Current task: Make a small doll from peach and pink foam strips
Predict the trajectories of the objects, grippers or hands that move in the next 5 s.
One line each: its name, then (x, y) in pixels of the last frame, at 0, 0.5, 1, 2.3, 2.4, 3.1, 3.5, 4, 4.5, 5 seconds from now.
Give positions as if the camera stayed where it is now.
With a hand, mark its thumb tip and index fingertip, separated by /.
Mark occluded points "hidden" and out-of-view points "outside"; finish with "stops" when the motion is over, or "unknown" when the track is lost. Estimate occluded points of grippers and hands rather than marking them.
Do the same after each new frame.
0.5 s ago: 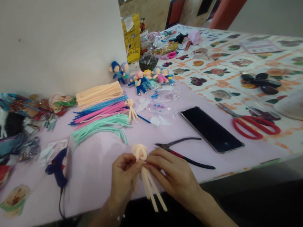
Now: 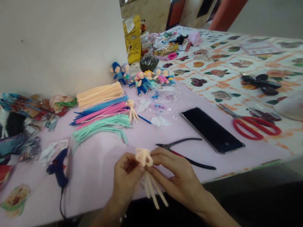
peach pipe-cleaner doll with pink strip: (144, 160) (143, 159) (141, 160) (142, 174) (143, 175) (143, 173) (139, 167) (138, 164) (140, 166) (143, 169)
left hand: (146, 163)/(140, 163) (143, 160)/(139, 163) (141, 161)/(137, 163) (142, 176)/(136, 173) (143, 177)/(137, 174) (143, 175)/(140, 172) (139, 168)/(137, 168) (139, 165)/(136, 166) (138, 168)/(137, 173) (140, 172)/(140, 177)
right hand: (149, 163)/(145, 166) (144, 158)/(148, 170) (142, 160)/(144, 171) (141, 172)/(147, 176) (141, 173)/(147, 176) (139, 169)/(145, 173) (144, 176)/(139, 159) (144, 166)/(137, 168) (143, 169)/(138, 173) (143, 170)/(140, 177)

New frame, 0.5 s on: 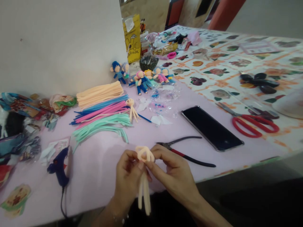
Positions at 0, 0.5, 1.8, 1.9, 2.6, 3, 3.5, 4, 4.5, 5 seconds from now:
peach pipe-cleaner doll with pink strip: (144, 157) (142, 158) (143, 172) (145, 172) (145, 171) (140, 165) (139, 162) (141, 164) (144, 167) (143, 168)
left hand: (144, 159)/(140, 161) (143, 159)/(139, 161) (144, 174)/(138, 171) (145, 174)/(139, 172) (144, 173)/(141, 170) (140, 166)/(138, 166) (141, 164)/(137, 165) (139, 166)/(138, 171) (141, 170)/(141, 175) (143, 171)/(142, 174)
right hand: (146, 156)/(149, 168) (144, 158)/(146, 169) (143, 170)/(148, 173) (143, 171)/(148, 174) (140, 167)/(146, 171) (145, 174)/(140, 158) (145, 165)/(139, 166) (145, 167)/(139, 171) (144, 168)/(142, 174) (145, 168)/(142, 175)

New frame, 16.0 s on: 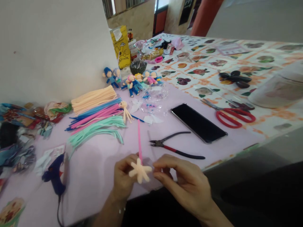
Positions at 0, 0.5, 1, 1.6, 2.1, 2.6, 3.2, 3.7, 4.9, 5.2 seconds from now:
peach pipe-cleaner doll with pink strip: (140, 170) (141, 169) (139, 167) (139, 165) (139, 164) (138, 168) (140, 166) (143, 172) (147, 185) (148, 185)
left hand: (142, 168)/(137, 171) (144, 171)/(137, 171) (141, 168)/(135, 169) (140, 165)/(136, 169) (140, 163)/(138, 166) (138, 163)/(136, 165) (140, 164)/(137, 165) (145, 172)/(140, 172) (148, 182)/(143, 183) (147, 180)/(143, 182)
right hand: (151, 167)/(150, 171) (150, 169)/(146, 176) (151, 169)/(148, 172) (146, 170)/(140, 173) (144, 172)/(138, 175) (139, 168)/(140, 178) (142, 163)/(145, 176) (157, 161)/(151, 166) (153, 171)/(147, 172) (160, 173)/(153, 177)

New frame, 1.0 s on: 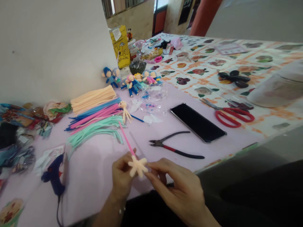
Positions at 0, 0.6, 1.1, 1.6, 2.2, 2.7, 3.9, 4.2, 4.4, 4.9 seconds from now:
peach pipe-cleaner doll with pink strip: (138, 166) (138, 165) (138, 164) (138, 167) (139, 165) (142, 172) (146, 185) (147, 184) (146, 183) (142, 171)
left hand: (140, 167)/(135, 169) (139, 164)/(135, 168) (139, 163)/(137, 166) (137, 163)/(136, 165) (139, 164)/(136, 165) (144, 171)/(139, 172) (147, 181)/(142, 183) (147, 180)/(143, 182) (147, 179)/(143, 180) (144, 175)/(138, 172)
right hand: (150, 168)/(147, 172) (146, 169)/(139, 173) (143, 171)/(137, 175) (139, 168)/(139, 177) (141, 162)/(145, 175) (156, 161)/(151, 166) (152, 171)/(147, 172) (159, 172)/(153, 177) (160, 172)/(155, 177) (153, 179)/(143, 175)

